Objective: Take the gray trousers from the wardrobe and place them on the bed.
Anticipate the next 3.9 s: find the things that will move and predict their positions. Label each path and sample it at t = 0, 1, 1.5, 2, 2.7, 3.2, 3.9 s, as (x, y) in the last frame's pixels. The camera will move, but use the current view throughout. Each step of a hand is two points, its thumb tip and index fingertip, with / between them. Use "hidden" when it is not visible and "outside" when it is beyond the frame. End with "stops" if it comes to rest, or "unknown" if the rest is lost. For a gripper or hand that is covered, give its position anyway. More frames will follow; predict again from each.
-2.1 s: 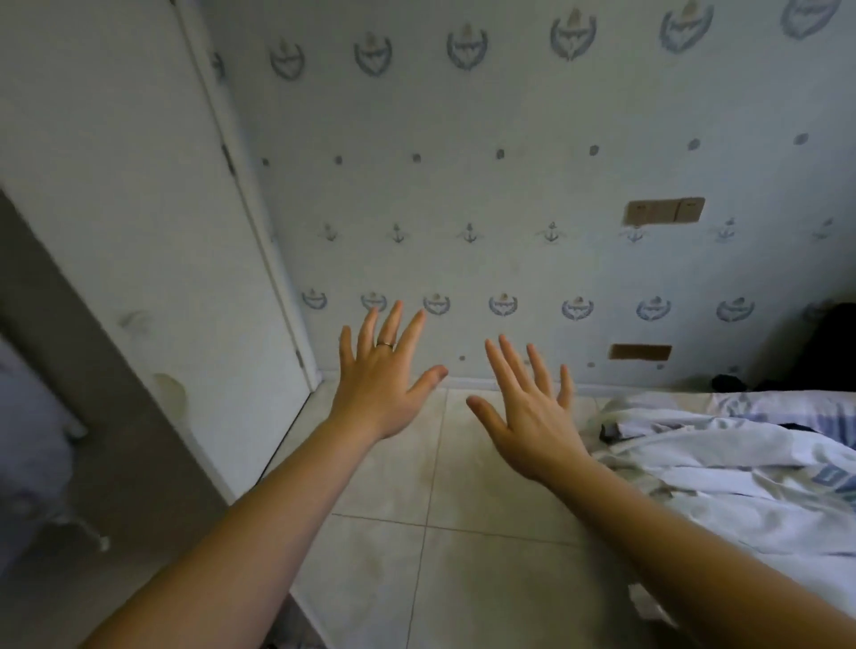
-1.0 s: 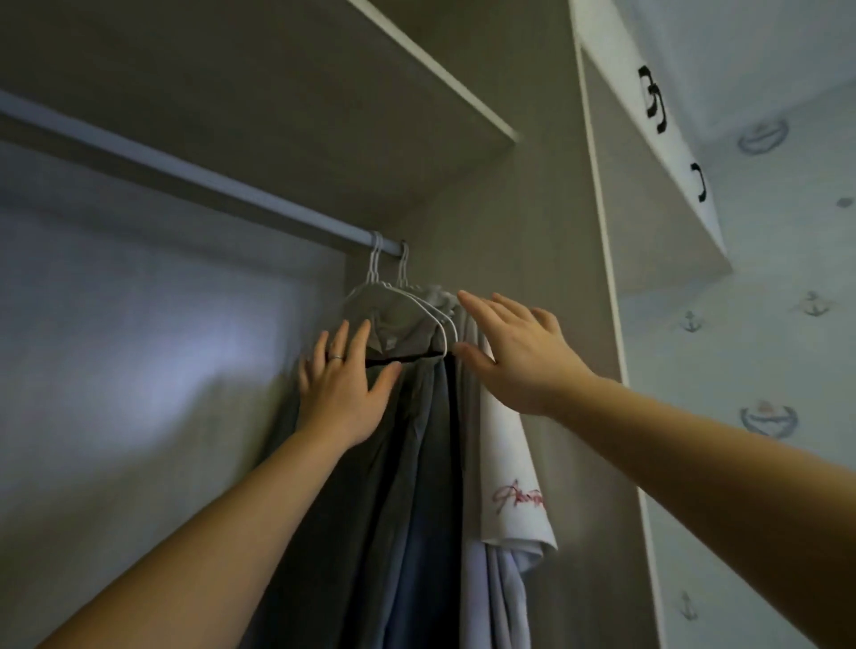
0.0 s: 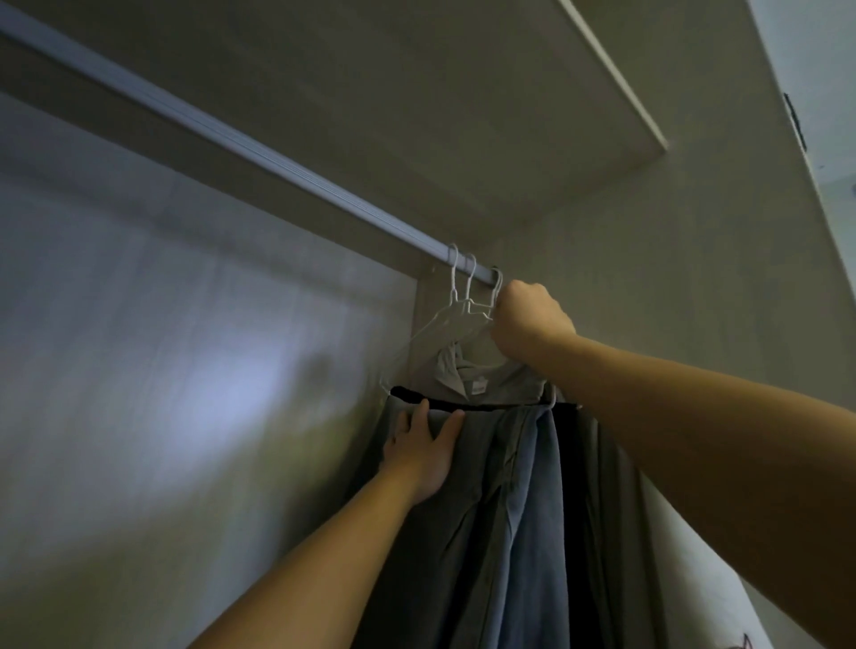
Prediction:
gray trousers on a hanger: (468, 529) outside hidden hidden hidden hidden hidden
left hand: (460, 408)/(423, 397) (723, 349)/(655, 283) unknown
right hand: (512, 310)/(508, 305) outside unknown

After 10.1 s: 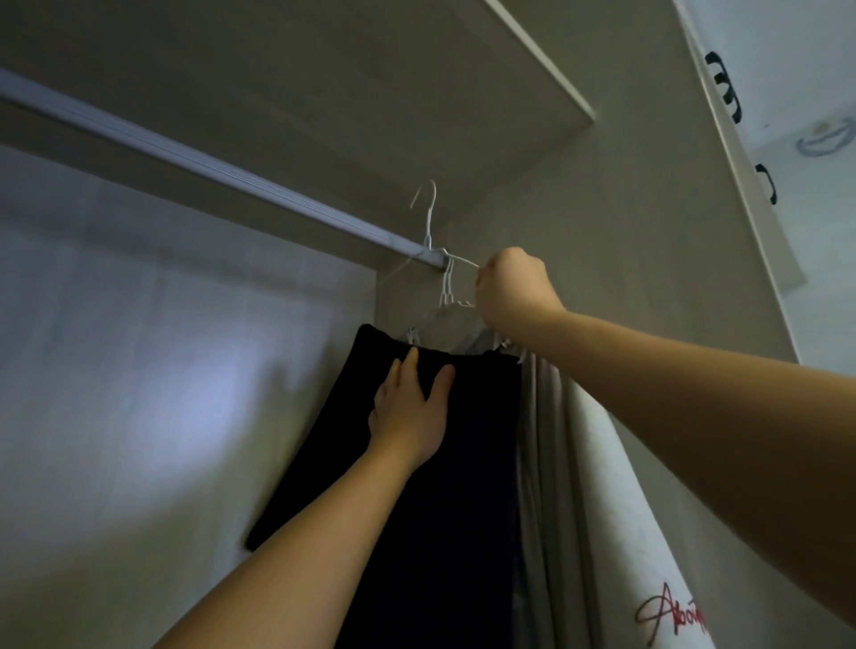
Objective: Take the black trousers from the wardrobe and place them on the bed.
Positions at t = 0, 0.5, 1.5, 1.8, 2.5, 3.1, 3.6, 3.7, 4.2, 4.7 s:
black trousers on a hanger: (435, 508) (655, 648) hidden hidden hidden hidden hidden hidden hidden hidden
left hand: (448, 364)/(413, 344) (530, 338)/(484, 301) unknown
right hand: (489, 278)/(491, 291) (746, 321)/(729, 352) unknown

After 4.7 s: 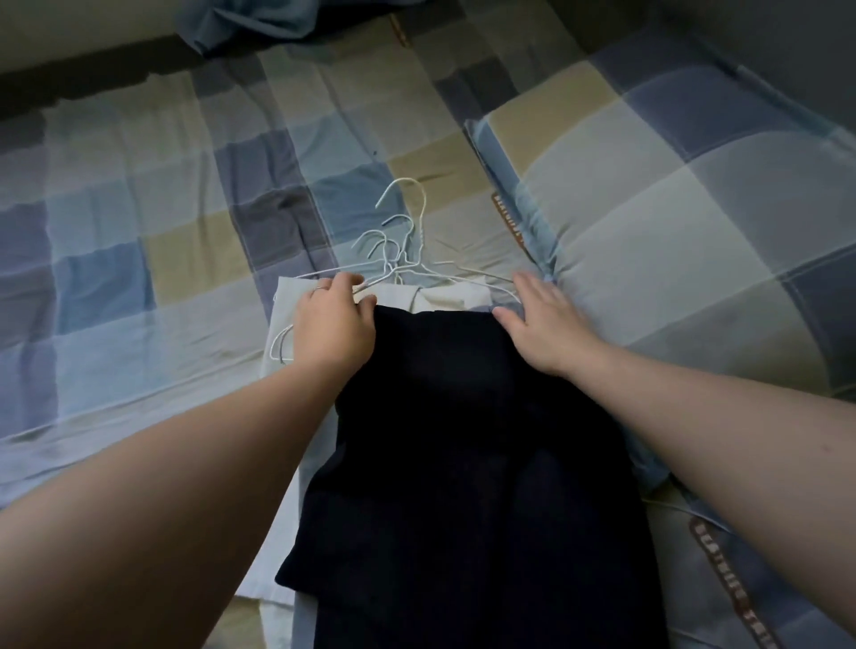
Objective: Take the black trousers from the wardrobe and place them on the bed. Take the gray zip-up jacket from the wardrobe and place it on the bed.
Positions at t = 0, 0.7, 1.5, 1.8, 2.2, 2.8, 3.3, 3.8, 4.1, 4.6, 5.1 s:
black trousers on a hanger: (475, 475) (471, 565) stops
left hand: (365, 293)/(356, 282) (362, 550)/(331, 435) unknown
right hand: (498, 305)/(517, 271) (521, 513)/(559, 416) unknown

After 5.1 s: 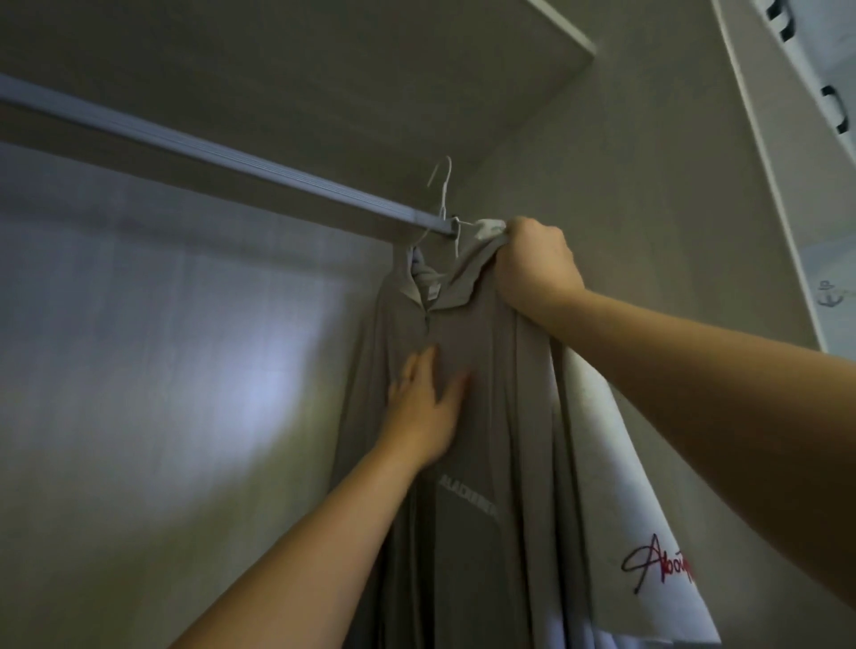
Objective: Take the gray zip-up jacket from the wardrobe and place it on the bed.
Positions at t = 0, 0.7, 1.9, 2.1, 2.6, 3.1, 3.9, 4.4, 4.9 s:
gray zip-up jacket on a hanger: (461, 462) outside hidden hidden hidden hidden hidden hidden hidden
left hand: (461, 370)/(428, 341) (653, 319)/(626, 276) unknown
right hand: (514, 247)/(510, 252) outside unknown

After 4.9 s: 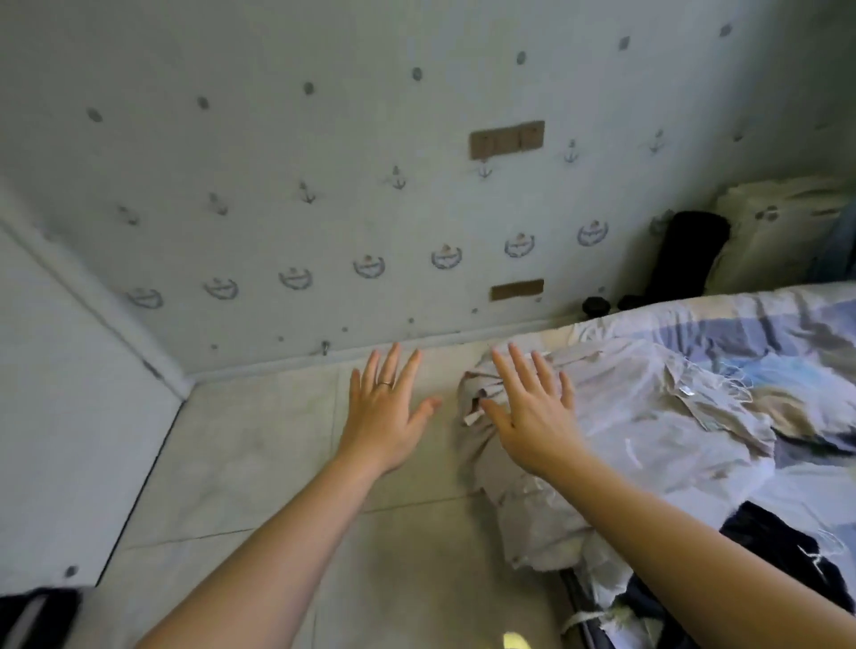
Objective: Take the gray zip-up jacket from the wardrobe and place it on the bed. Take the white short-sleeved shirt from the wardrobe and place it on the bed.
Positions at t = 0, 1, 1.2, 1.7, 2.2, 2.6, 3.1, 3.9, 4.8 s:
white short-sleeved shirt on a hanger: hidden hidden hidden hidden hidden hidden hidden (274, 450) (579, 436)

